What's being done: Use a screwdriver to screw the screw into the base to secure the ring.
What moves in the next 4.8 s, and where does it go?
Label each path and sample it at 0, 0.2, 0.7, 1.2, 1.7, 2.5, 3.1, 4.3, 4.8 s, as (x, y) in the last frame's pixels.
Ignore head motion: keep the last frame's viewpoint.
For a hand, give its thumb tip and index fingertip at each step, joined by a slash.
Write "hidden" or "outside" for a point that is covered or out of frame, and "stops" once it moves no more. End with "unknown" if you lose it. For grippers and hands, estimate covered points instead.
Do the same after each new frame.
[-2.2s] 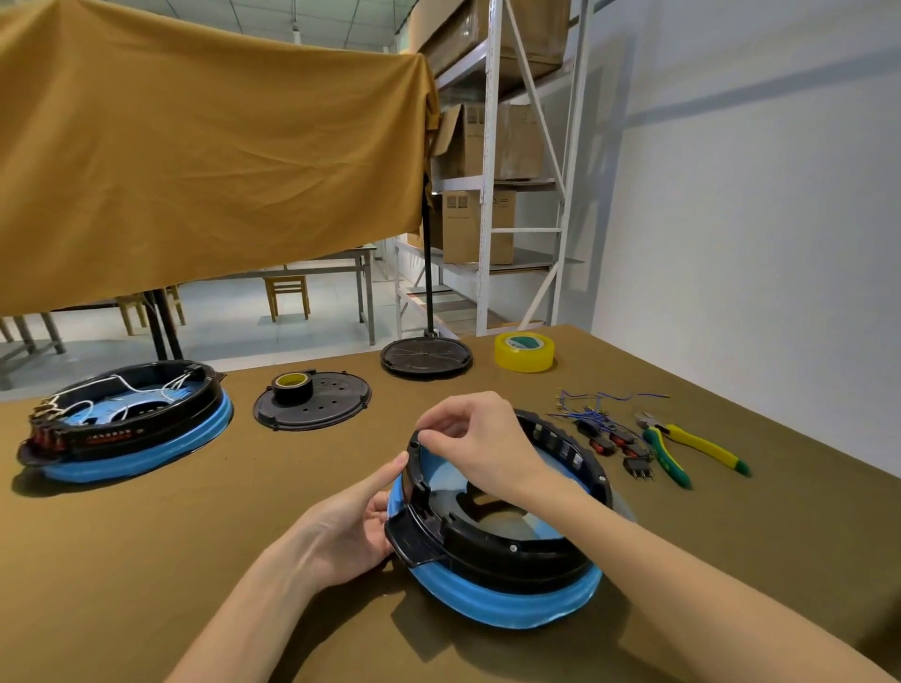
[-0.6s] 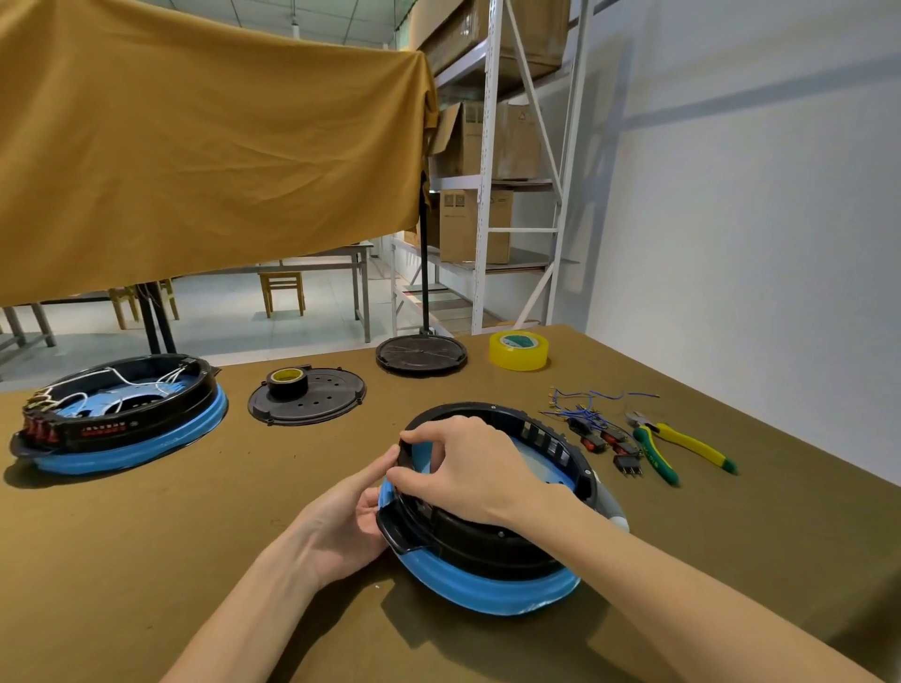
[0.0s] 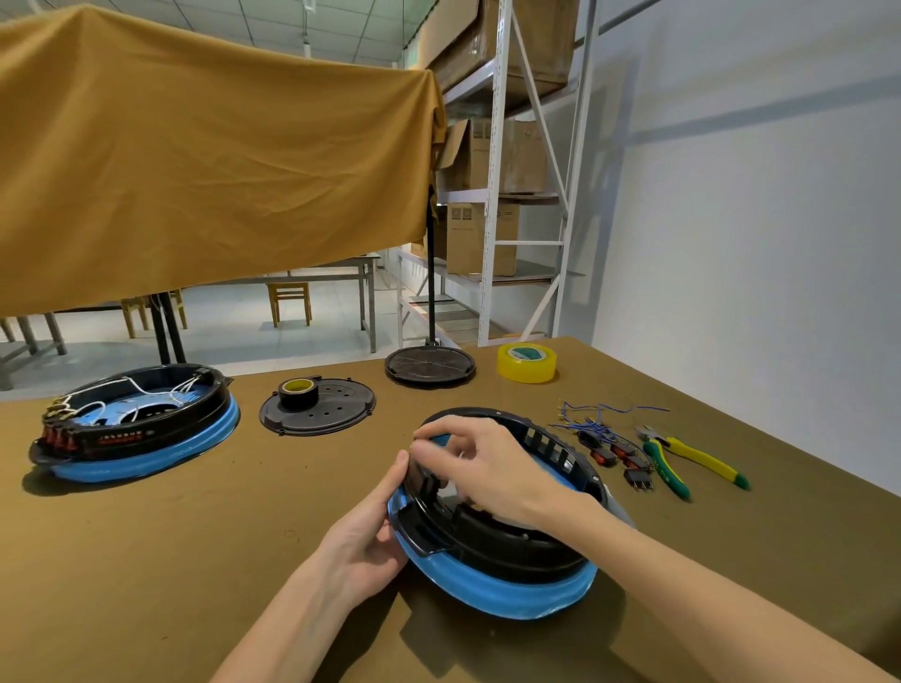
blue round base with black ring: (498, 517) (497, 519) (497, 519) (501, 518) (512, 516) (450, 413) (449, 460) (434, 482) (434, 477)
left hand: (421, 465)/(430, 487) (424, 465)/(434, 488) (423, 461)/(439, 484) (430, 470)/(442, 492) (417, 456)/(431, 487) (479, 369)/(465, 374) (530, 503)/(523, 487) (529, 473)/(533, 478) (521, 470)/(533, 471)
right hand: (416, 441)/(413, 434) (430, 431)/(423, 434) (422, 433)/(418, 437) (425, 433)/(429, 432) (402, 477)/(425, 432) (502, 382)/(504, 372) (531, 471)/(525, 514) (525, 465)/(519, 493) (523, 465)/(522, 500)

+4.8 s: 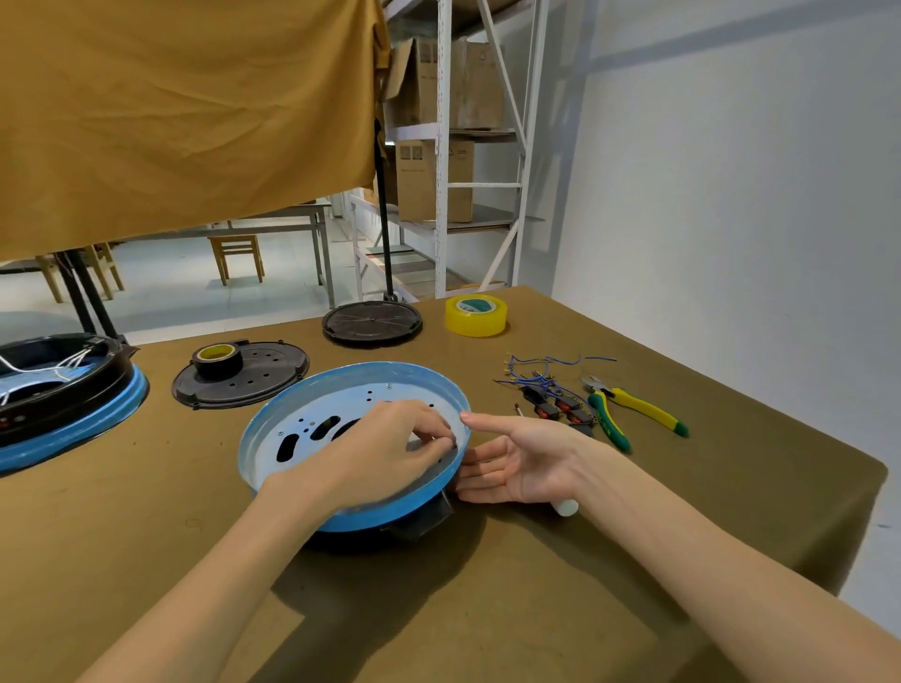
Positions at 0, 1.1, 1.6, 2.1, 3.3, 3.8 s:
blue round base with black ring: (355, 451) (377, 422) (373, 421) (397, 420) (440, 438) (447, 454)
gray and white screwdriver: (563, 504) (563, 504) (563, 504) (563, 504) (597, 350) (377, 326)
left hand: (450, 437)/(464, 437) (362, 441)/(360, 479) (351, 446)/(338, 477) (336, 425)/(328, 471) (342, 412)/(342, 440) (346, 417)/(343, 452)
right hand: (452, 432)/(457, 465) (392, 445)/(410, 467) (418, 437)/(437, 442) (411, 465)/(410, 460) (579, 336)/(585, 345) (396, 268)/(386, 294)

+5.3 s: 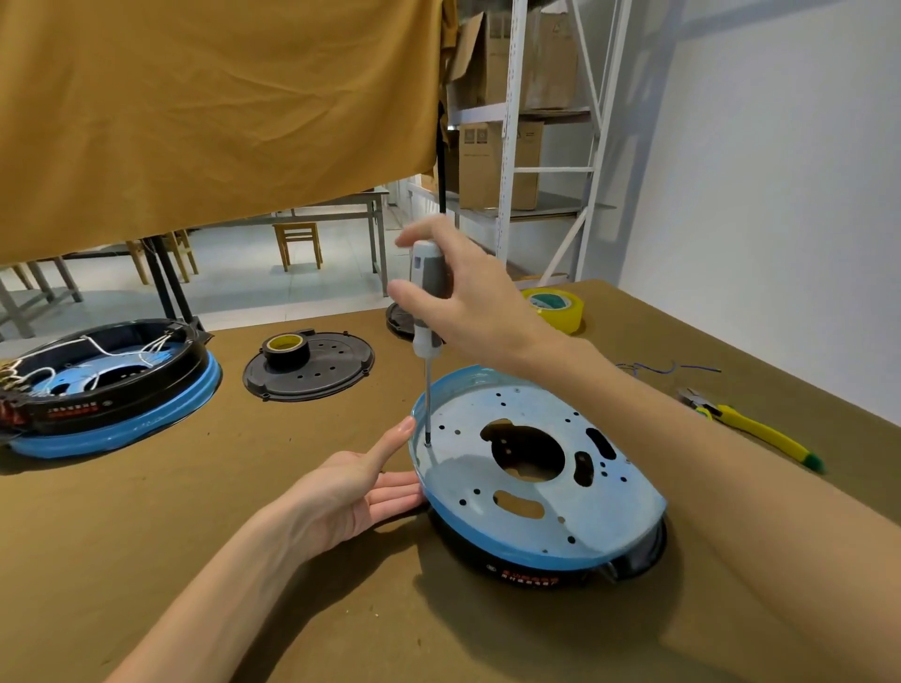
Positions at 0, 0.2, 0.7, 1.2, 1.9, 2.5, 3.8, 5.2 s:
gray and white screwdriver: (427, 321) (422, 321) (448, 327) (436, 325) (434, 325) (442, 315) (452, 326) (455, 331)
left hand: (423, 423)/(390, 448) (423, 427)/(401, 460) (426, 427)/(402, 458) (426, 427)/(405, 462) (426, 425)/(399, 458) (434, 429)/(413, 466) (430, 429)/(405, 466) (430, 433)/(411, 471)
right hand: (391, 285)/(402, 246) (406, 299)/(402, 256) (400, 277)/(423, 277) (408, 293)/(429, 296) (406, 306)/(418, 282) (414, 297)/(434, 278) (430, 305)/(427, 273) (419, 299)/(438, 279)

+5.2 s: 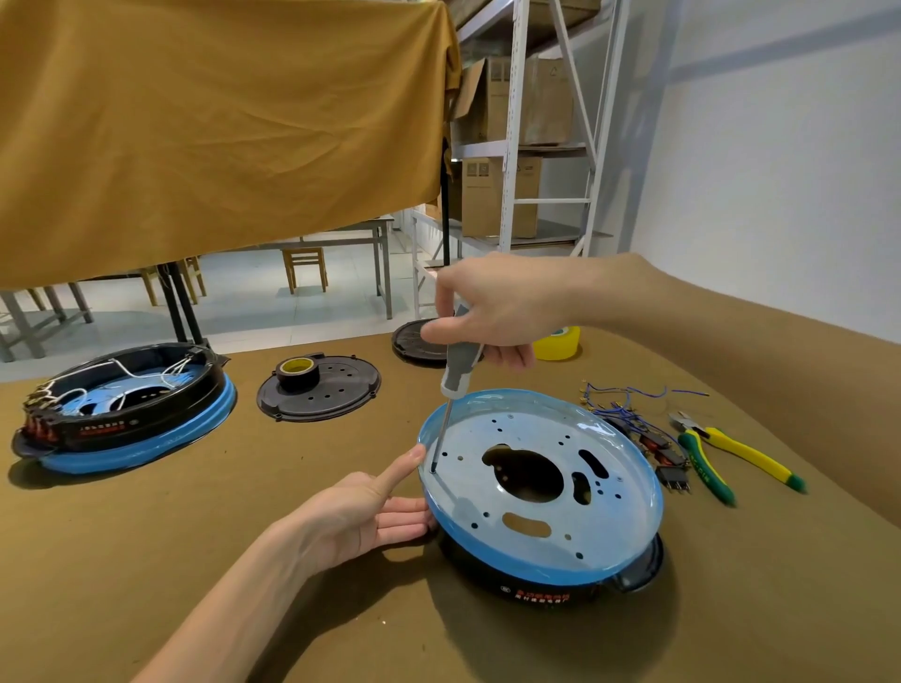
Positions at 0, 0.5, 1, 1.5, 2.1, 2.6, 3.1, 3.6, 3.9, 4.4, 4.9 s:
blue round base with black ring: (541, 493) (542, 492) (542, 493) (544, 495) (544, 495) (544, 495) (544, 501) (545, 507) (547, 508) (488, 443) (499, 473)
gray and white screwdriver: (458, 366) (465, 368) (463, 368) (459, 372) (456, 373) (455, 373) (457, 379) (453, 378) (502, 347) (665, 446) (641, 497)
left hand: (434, 453)/(416, 489) (434, 453)/(415, 489) (435, 457)/(418, 493) (434, 457)/(416, 491) (435, 458)/(411, 489) (437, 461)/(416, 486) (435, 457)/(403, 478) (434, 453)/(411, 474) (450, 471)/(418, 481) (412, 386)/(366, 379) (535, 549)/(538, 459)
right hand: (425, 331)/(442, 313) (440, 334)/(443, 308) (432, 336)/(447, 325) (429, 352)/(440, 324) (429, 349)/(447, 324) (445, 362)/(433, 319) (433, 368)/(450, 339) (424, 374)/(451, 345) (486, 338)/(497, 343) (656, 466)/(675, 450) (624, 501)/(639, 479)

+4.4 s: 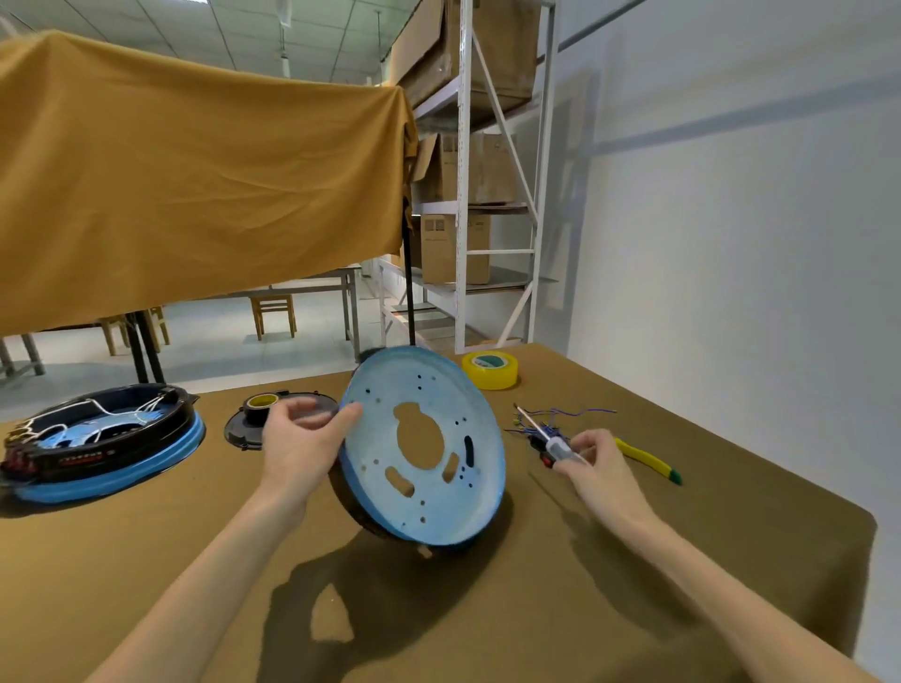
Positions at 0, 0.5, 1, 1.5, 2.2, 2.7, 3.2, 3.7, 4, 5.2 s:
blue round base with black ring: (418, 448) (421, 467) (427, 491) (430, 502) (429, 502) (431, 505) (428, 505) (431, 508) (434, 514) (449, 531)
gray and white screwdriver: (555, 444) (544, 488) (556, 497) stops
left hand: (355, 403)/(320, 400) (450, 526)/(449, 452) (428, 503)/(425, 492) (419, 525)/(399, 525) (420, 564)/(400, 532) (349, 454)/(338, 435) (362, 470)/(369, 477) (362, 473)/(367, 471) (380, 450)/(379, 421) (480, 506)/(485, 473)
right hand: (555, 463)/(569, 450) (536, 497)/(547, 477) (474, 476)/(494, 441) (414, 551)/(435, 545) (432, 566)/(443, 550) (408, 434)/(418, 444) (396, 465)/(383, 454) (411, 473)/(389, 461) (466, 441)/(474, 441) (451, 445)/(438, 435)

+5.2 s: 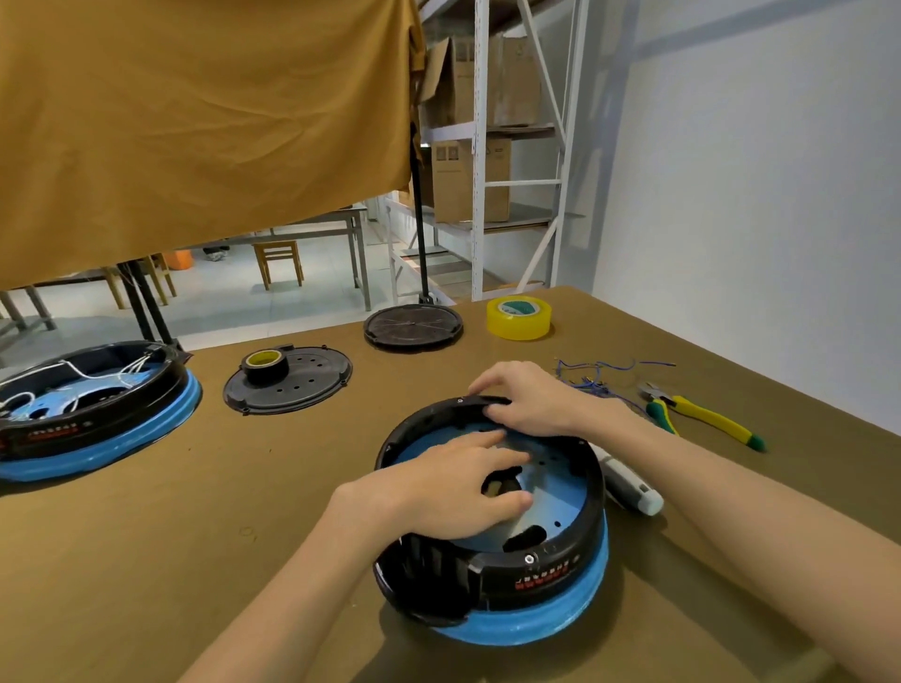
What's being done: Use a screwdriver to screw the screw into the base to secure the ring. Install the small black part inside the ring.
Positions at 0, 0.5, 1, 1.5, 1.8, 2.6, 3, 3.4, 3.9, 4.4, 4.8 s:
blue round base with black ring: (491, 517) (486, 519) (480, 522) (492, 506) (490, 504) (490, 507) (489, 506) (480, 506) (480, 506) (431, 514) (463, 435)
small black plastic part: hidden hidden hidden hidden hidden (577, 415) (584, 402) (535, 367) (525, 393) (526, 393) (517, 421)
left hand: (532, 490)/(532, 445) (546, 533)/(559, 467) (544, 534)/(557, 468) (483, 434)/(495, 426) (482, 443)/(474, 387) (482, 445)/(479, 405) (482, 442)/(479, 406) (439, 390)/(454, 373) (417, 389)/(423, 363) (560, 515)/(538, 483) (497, 457)/(495, 430)
right hand: (487, 410)/(470, 398) (531, 419)/(556, 435) (534, 421)/(547, 422) (595, 371)/(596, 375) (599, 396)/(599, 381) (581, 411)/(586, 408) (590, 403)/(597, 401) (546, 369)/(530, 356) (536, 388)/(519, 382) (539, 390)/(522, 376) (530, 418)/(512, 401)

